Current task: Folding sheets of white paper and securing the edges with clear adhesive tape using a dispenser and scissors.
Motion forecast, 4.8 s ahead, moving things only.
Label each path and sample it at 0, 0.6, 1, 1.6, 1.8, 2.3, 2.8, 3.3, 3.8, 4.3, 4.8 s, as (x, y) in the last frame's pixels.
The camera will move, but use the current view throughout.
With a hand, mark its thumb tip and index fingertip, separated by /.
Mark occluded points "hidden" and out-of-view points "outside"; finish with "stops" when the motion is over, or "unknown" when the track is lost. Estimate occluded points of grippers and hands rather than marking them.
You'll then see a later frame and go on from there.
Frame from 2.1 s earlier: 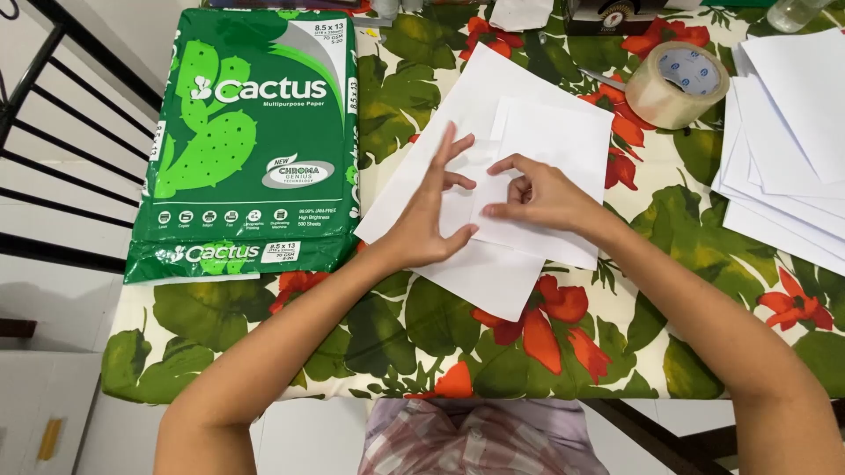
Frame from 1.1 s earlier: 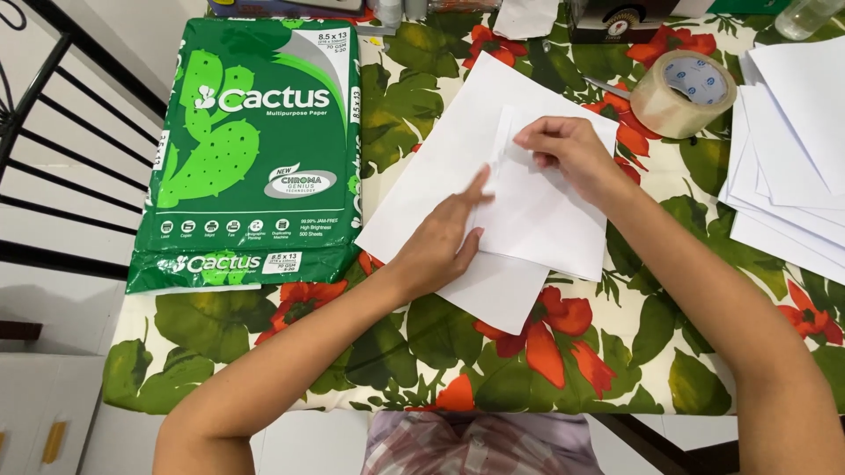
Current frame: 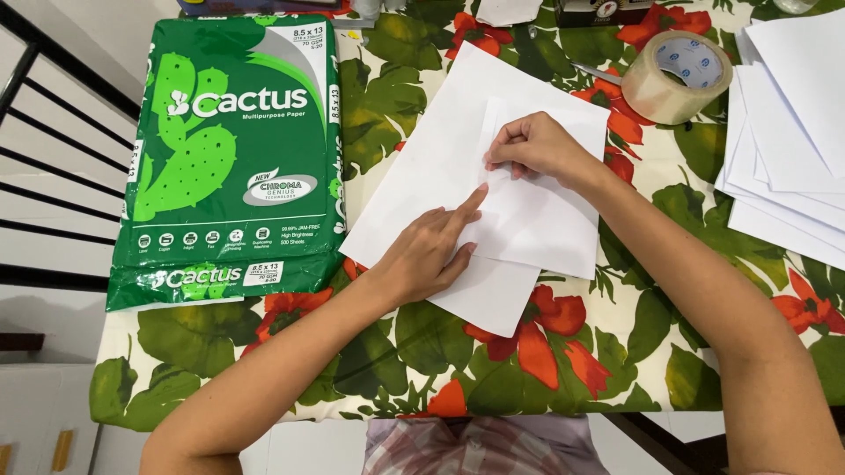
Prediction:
folded white paper: (539, 189) (541, 190) (544, 189) (542, 190) (540, 189) (536, 189) (529, 195) (517, 211) stops
large flat white sheet: (458, 189) (458, 189) (458, 189) (458, 189) (458, 189) (458, 189) (458, 193) (454, 203) stops
left hand: (468, 244)/(481, 191) (488, 219)/(491, 163) (484, 213)/(484, 153) (484, 225)/(484, 159) (482, 227)/(484, 158) (479, 228)/(483, 160) (467, 214)/(467, 151) (439, 170)/(455, 131) (457, 186)/(444, 132) (497, 230)/(481, 175) (495, 230)/(481, 175)
right hand: (490, 161)/(491, 162) (496, 160)/(495, 159) (494, 158)/(495, 159) (481, 174)/(493, 159) (484, 176)/(495, 158) (486, 175)/(500, 118) (504, 148)/(502, 126) (497, 129)/(490, 122) (491, 119)/(492, 117) stops

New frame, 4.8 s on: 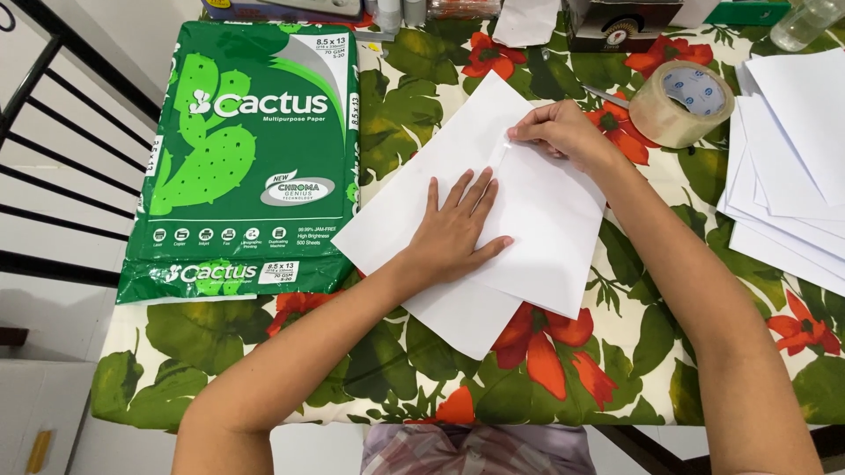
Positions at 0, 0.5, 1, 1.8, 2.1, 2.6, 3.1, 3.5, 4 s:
folded white paper: (531, 224) (529, 223) (527, 224) (529, 222) (527, 221) (538, 213) (583, 221) outside outside
right hand: (510, 136)/(513, 137) (509, 141)/(511, 139) (503, 155)/(512, 137) (511, 147)/(526, 119) (520, 129)/(523, 117) (547, 147)/(543, 127) (668, 161)/(679, 151) outside outside

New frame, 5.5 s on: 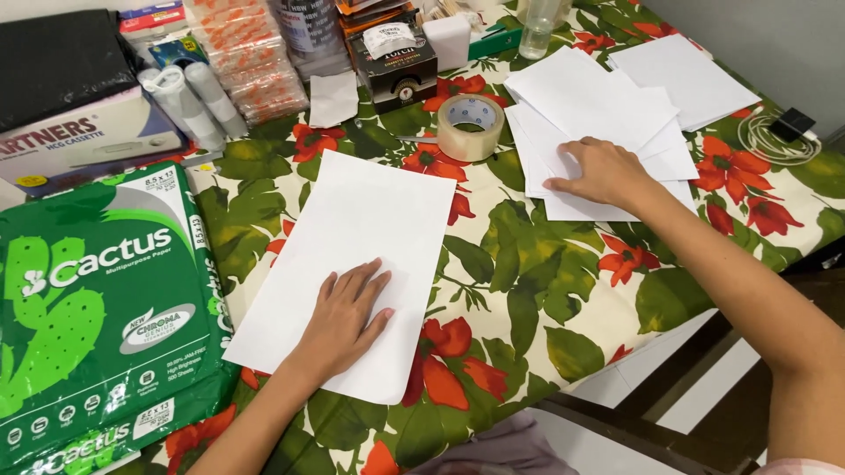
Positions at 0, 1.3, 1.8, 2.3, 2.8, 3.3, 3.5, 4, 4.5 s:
large flat white sheet: (350, 274) (350, 274) (360, 278) (366, 286) (365, 291) (349, 286) stops
stack of white papers: (607, 165) (622, 147) (574, 74) (242, 82) (251, 188) (234, 188) (239, 190) stops
folded white paper: hidden hidden hidden hidden hidden hidden hidden (228, 190) (273, 176)
left hand: (391, 309)/(389, 277) (389, 311)/(388, 277) (391, 318)/(391, 282) (396, 329)/(398, 293) (400, 331)/(399, 296) (399, 335)/(402, 301) (399, 336)/(402, 301) (393, 325)/(393, 289) (286, 279)/(340, 242)
right hand: (548, 182)/(563, 149) (584, 154)/(580, 146) (619, 14)/outside (272, 72)/(265, 73) (244, 242)/(236, 245) (208, 248)/(207, 246) (221, 274)/(209, 251) (278, 217)/(253, 197) (310, 163)/(289, 162)

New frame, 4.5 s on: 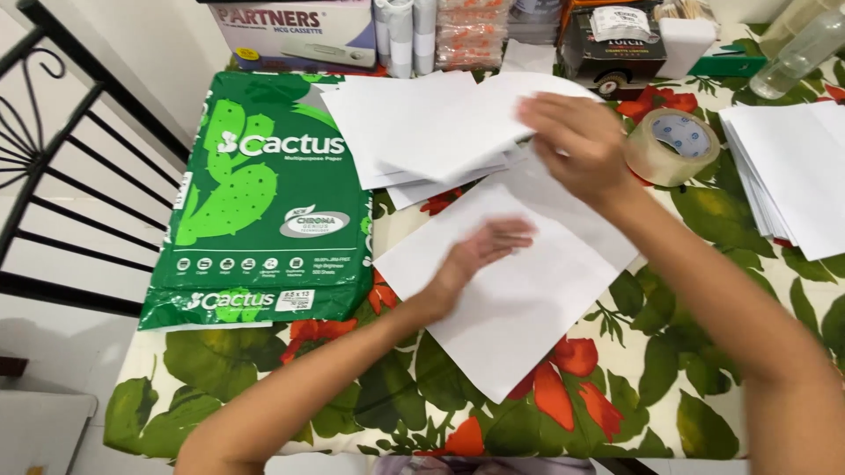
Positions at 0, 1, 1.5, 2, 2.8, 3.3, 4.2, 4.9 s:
folded white paper: (488, 129) (531, 251) (529, 251) (527, 248) (525, 250) (525, 249) (525, 249) (532, 255)
left hand: (468, 233)/(519, 218) (467, 241)/(471, 208) (471, 225)/(473, 207) (470, 230)/(481, 213) (491, 225)/(490, 204) (508, 239)/(493, 207) (508, 240)/(492, 209) (497, 230)/(486, 218)
right hand: (530, 130)/(513, 121) (520, 218)/(496, 186) (516, 210)/(496, 189) (516, 209)/(502, 204) (518, 208)/(503, 211) (527, 213)/(492, 189) (572, 179)/(555, 148) (527, 218)/(497, 186)

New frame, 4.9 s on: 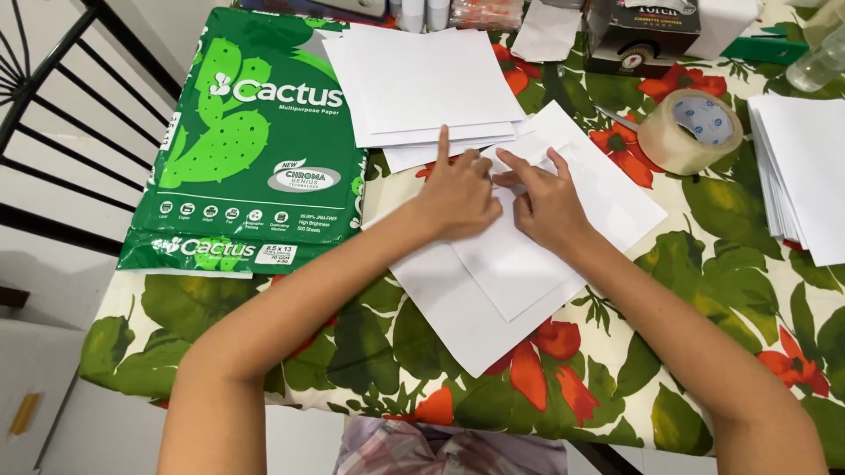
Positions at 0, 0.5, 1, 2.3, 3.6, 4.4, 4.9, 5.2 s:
left hand: (492, 203)/(483, 191) (461, 207)/(467, 185) (447, 210)/(461, 196) (441, 221)/(456, 205) (431, 244)/(432, 217) (417, 232)/(431, 196) (412, 249)/(427, 226) (417, 255)/(429, 227)
right hand: (524, 193)/(496, 156) (521, 194)/(491, 171) (514, 195)/(485, 187) (500, 200)/(474, 199) (567, 195)/(542, 176) (501, 203)/(488, 186) (450, 205)/(443, 200) (447, 209)/(440, 203)

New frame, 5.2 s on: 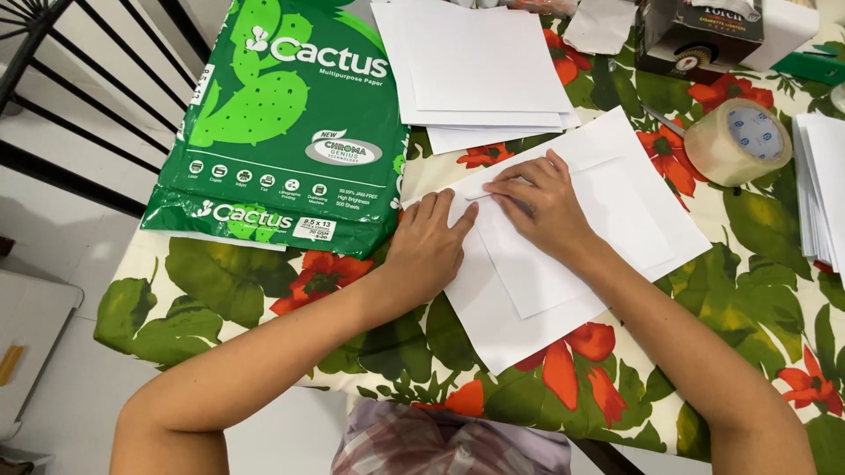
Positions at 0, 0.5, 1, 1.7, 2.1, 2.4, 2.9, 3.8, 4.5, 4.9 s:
left hand: (457, 241)/(471, 214) (458, 242)/(470, 214) (458, 240)/(471, 213) (518, 357)/(532, 314) (509, 295)/(516, 263) (488, 267)/(491, 237) (495, 242)/(494, 223) (513, 187)/(520, 188) (513, 188)/(521, 189) (504, 197)/(517, 193)
right hand: (494, 197)/(488, 190) (493, 203)/(485, 196) (494, 202)/(487, 200) (500, 209)/(488, 204) (502, 213)/(486, 202) (498, 200)/(494, 175) (536, 181)/(529, 179) (554, 182)/(547, 180) (570, 201)/(546, 184) (589, 199)/(571, 180)

